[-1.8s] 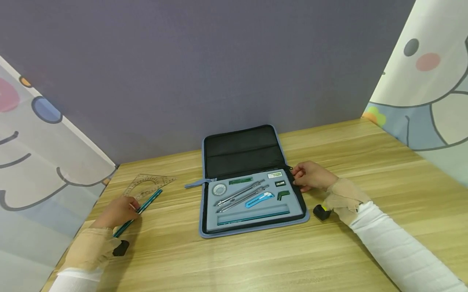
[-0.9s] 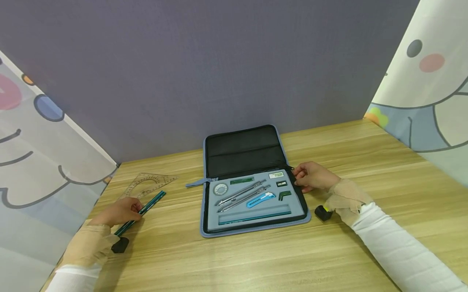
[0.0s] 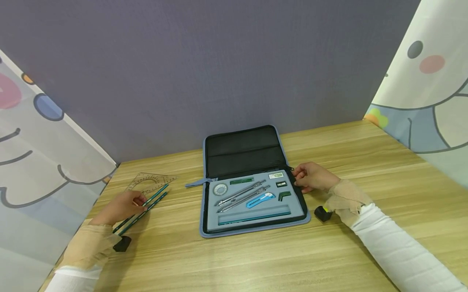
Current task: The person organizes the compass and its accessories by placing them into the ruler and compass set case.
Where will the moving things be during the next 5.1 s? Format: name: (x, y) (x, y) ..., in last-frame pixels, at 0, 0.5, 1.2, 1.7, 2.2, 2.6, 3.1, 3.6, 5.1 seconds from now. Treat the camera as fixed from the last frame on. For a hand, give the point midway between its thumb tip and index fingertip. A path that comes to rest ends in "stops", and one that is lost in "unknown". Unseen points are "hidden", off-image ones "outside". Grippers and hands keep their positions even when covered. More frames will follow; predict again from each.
green pencil: (142, 208) (152, 204) (174, 201) (187, 203) (203, 204) (222, 208) (238, 210) (246, 210) (255, 214)
left hand: (141, 211) (153, 204) (174, 204) (189, 207) (205, 210) (224, 213) (241, 216) (249, 216) (262, 219)

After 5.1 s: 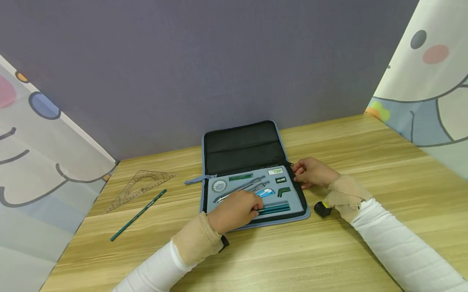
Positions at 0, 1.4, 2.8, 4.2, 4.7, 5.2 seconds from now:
left hand: (261, 216) (264, 213) (190, 202) (137, 214) (132, 217) (139, 219)

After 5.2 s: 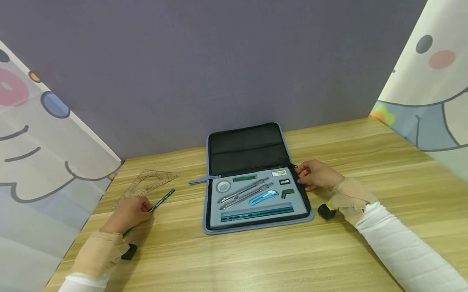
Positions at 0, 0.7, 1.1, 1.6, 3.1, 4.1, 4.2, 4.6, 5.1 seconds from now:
green pencil: (150, 211) (171, 209) (191, 211) (213, 210) (257, 209) stops
left hand: (144, 217) (169, 216) (186, 217) (209, 215) (255, 213) (258, 211) (259, 211) (259, 210) (249, 208)

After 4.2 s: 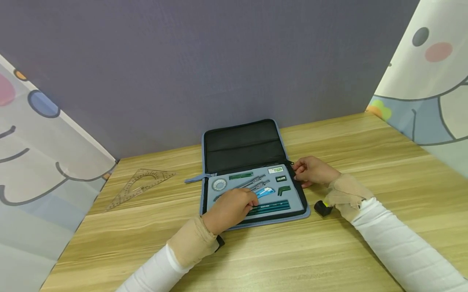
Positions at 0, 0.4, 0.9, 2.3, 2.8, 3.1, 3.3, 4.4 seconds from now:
left hand: (255, 210) (256, 208) (245, 206) (162, 195) (146, 193) (142, 189) (141, 188) (130, 187)

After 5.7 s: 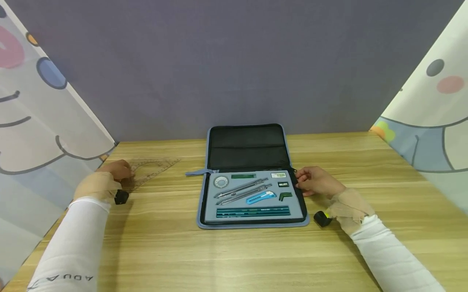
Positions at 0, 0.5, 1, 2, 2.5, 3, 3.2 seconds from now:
clear plastic set square: (144, 172) (147, 168) (157, 158) (218, 122) (228, 120) (232, 113) hidden
left hand: (124, 175) (128, 169) (141, 157) (197, 127) (208, 121) (211, 116) unknown
right hand: (299, 183) (299, 184) (299, 184) (297, 160) (291, 154) (289, 148) unknown

